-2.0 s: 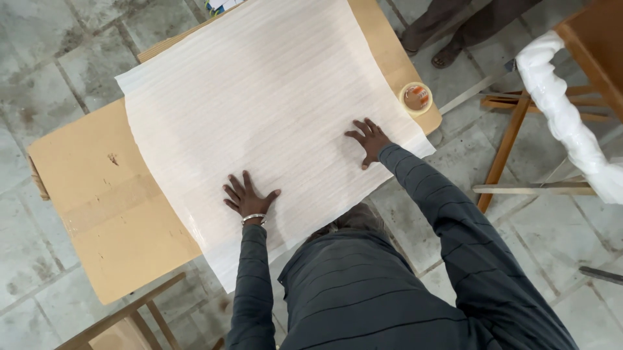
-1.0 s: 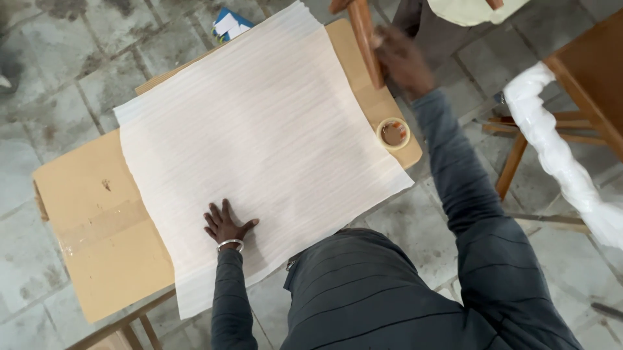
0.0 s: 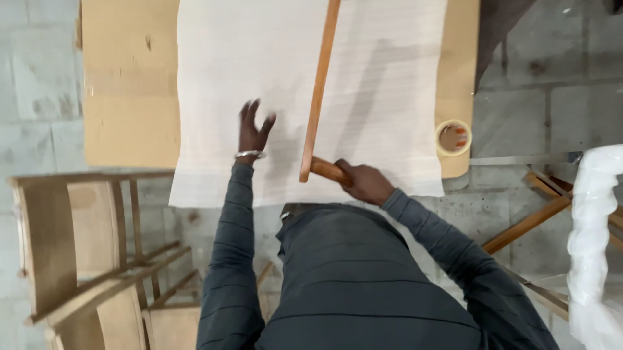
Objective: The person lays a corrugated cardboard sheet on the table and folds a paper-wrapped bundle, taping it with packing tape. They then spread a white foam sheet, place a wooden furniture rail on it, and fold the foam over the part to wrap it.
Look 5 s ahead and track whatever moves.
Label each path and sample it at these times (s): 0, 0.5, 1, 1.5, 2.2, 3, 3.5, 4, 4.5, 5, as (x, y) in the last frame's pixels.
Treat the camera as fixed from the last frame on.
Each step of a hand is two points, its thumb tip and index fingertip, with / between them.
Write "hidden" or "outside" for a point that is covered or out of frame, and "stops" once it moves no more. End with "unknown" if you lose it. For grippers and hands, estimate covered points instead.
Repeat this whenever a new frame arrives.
wooden rail with two legs: (323, 63) (277, 80) (276, 98) (277, 108) (283, 121) (278, 119) (276, 117) (311, 131) (328, 121) (324, 126)
left hand: (274, 122)/(259, 102) (308, 147)/(296, 109) (293, 129)/(285, 109) (299, 122)/(279, 112) (285, 132)/(272, 101) (274, 133)/(263, 95) (275, 120)/(267, 116) (304, 124)/(308, 128) (338, 164)/(326, 136) (337, 167)/(326, 138)
right hand: (340, 186)/(337, 166) (354, 174)/(343, 157) (360, 172)/(344, 158) (362, 165)/(350, 155) (360, 172)/(364, 156) (359, 174)/(359, 170) (382, 146)/(360, 160) (336, 138)/(331, 125) (347, 126)/(344, 117) (342, 129)/(336, 120)

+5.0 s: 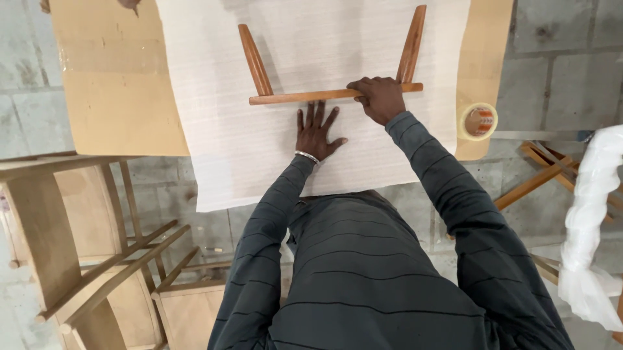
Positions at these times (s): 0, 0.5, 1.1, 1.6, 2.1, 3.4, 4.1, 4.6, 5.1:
white foam sheet: (313, 78) (313, 78) (313, 78) (313, 78) (313, 78) hidden (339, 42) stops
wooden rail with two legs: (336, 94) (333, 86) (334, 80) (339, 80) (342, 79) hidden hidden hidden hidden
right hand: (356, 98)/(350, 87) (354, 90)/(351, 80) (357, 84)/(352, 76) (359, 84)/(355, 75) (363, 87)/(359, 75) (371, 107)/(378, 80) (391, 64)/(397, 55) (395, 61)/(402, 49) outside

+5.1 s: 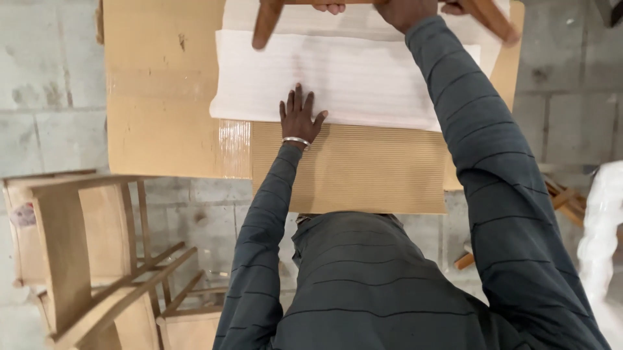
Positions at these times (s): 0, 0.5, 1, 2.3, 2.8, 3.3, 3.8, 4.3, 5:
wooden rail with two legs: (370, 2) (359, 56) (368, 82) (427, 97) (408, 100) (394, 116) (387, 64) (356, 42) (358, 35)
left hand: (325, 111)/(310, 93) (321, 106)/(306, 89) (320, 104)/(304, 87) (329, 95)/(314, 76) (328, 97)/(313, 78) (321, 98)/(313, 81) (316, 102)/(301, 85) stops
right hand: (371, 10)/(383, 3) (386, 77)/(389, 39) (390, 97)/(390, 58) (437, 84)/(386, 92) (418, 97)/(373, 113) (374, 141)/(386, 98) (394, 75)/(388, 55) (367, 51)/(360, 31) (415, 88)/(433, 65)

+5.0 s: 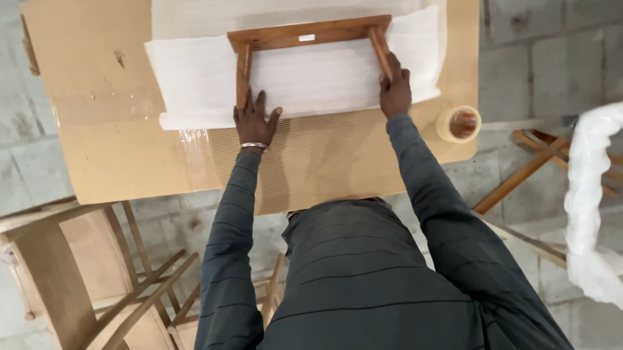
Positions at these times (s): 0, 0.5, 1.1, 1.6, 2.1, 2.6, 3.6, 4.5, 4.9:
white foam sheet: (302, 63) (302, 63) (302, 63) (302, 63) (302, 47) (311, 39) (320, 54) (309, 57) (309, 57)
wooden rail with two legs: (310, 34) (309, 33) (309, 30) (318, 21) (308, 20) (308, 20) hidden hidden hidden
left hand: (280, 109)/(262, 92) (280, 104)/(256, 89) (275, 109)/(240, 86) (278, 105)/(242, 84) (278, 132)/(250, 112) (299, 57)/(267, 19) (298, 104)/(303, 96) (287, 93)/(265, 73) (286, 92)/(254, 78)
right hand: (381, 79)/(395, 53) (390, 76)/(391, 49) (391, 73)/(397, 48) (377, 74)/(405, 44) outside (434, 33)/(440, 20) (361, 89)/(349, 78) (326, 96)/(305, 80) (266, 62)/(256, 41)

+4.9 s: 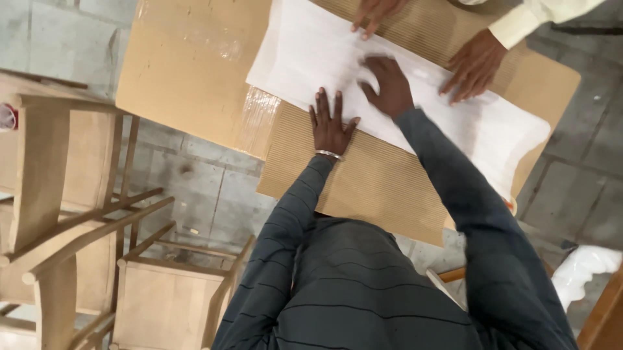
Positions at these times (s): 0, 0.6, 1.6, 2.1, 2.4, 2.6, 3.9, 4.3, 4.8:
white foam sheet: (399, 97) (403, 82) (404, 82) (417, 85) (417, 84) (422, 90) (433, 94) (445, 96) (477, 100)
roll of clear packing tape: (510, 206) (510, 206) (510, 206) (510, 206) (510, 206) (510, 206) (510, 206) (510, 206) (547, 192)
left hand: (359, 116)/(337, 89) (365, 114)/(343, 89) (329, 93)/(304, 89) (356, 83)/(343, 73) (350, 80)/(339, 72) (349, 79)/(340, 72) (338, 62)/(327, 52) (378, 86)/(381, 71) (378, 82)/(382, 73)
right hand: (359, 82)/(362, 61) (344, 54)/(340, 45) (348, 46)/(350, 34) (346, 37)/(351, 26) (347, 43)/(348, 26) (343, 43)/(340, 31) (339, 109)/(341, 100) (342, 145)/(344, 136) (506, 198)/(526, 187)

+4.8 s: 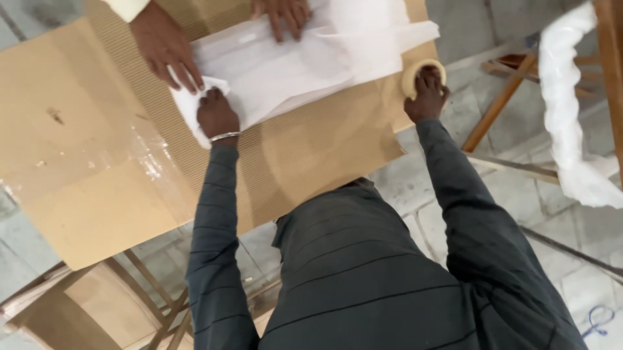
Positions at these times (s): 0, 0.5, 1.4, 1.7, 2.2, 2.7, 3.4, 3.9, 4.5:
white foam sheet: (297, 60) (259, 93) (259, 93) (259, 93) (259, 93) (259, 93) (285, 84) (287, 80) (258, 96)
roll of clear packing tape: (424, 79) (290, 95) (181, 119) (197, 103) (199, 101) (324, 76) (315, 95) (306, 100) (299, 107)
left hand: (222, 103)/(219, 93) (235, 114)/(205, 107) (162, 121)/(166, 120) (159, 115)/(164, 118) (179, 100)/(156, 102) (171, 101)/(143, 102) (314, 120)/(312, 107) (307, 122)/(304, 109) (346, 102)/(343, 83)
right hand: (412, 96)/(419, 74) (301, 124)/(305, 79) (194, 117)/(179, 103) (182, 113)/(194, 97) (194, 112)/(196, 91) (327, 103)/(326, 82) (352, 79)/(351, 79) (365, 109)/(361, 104) (312, 57)/(311, 40)

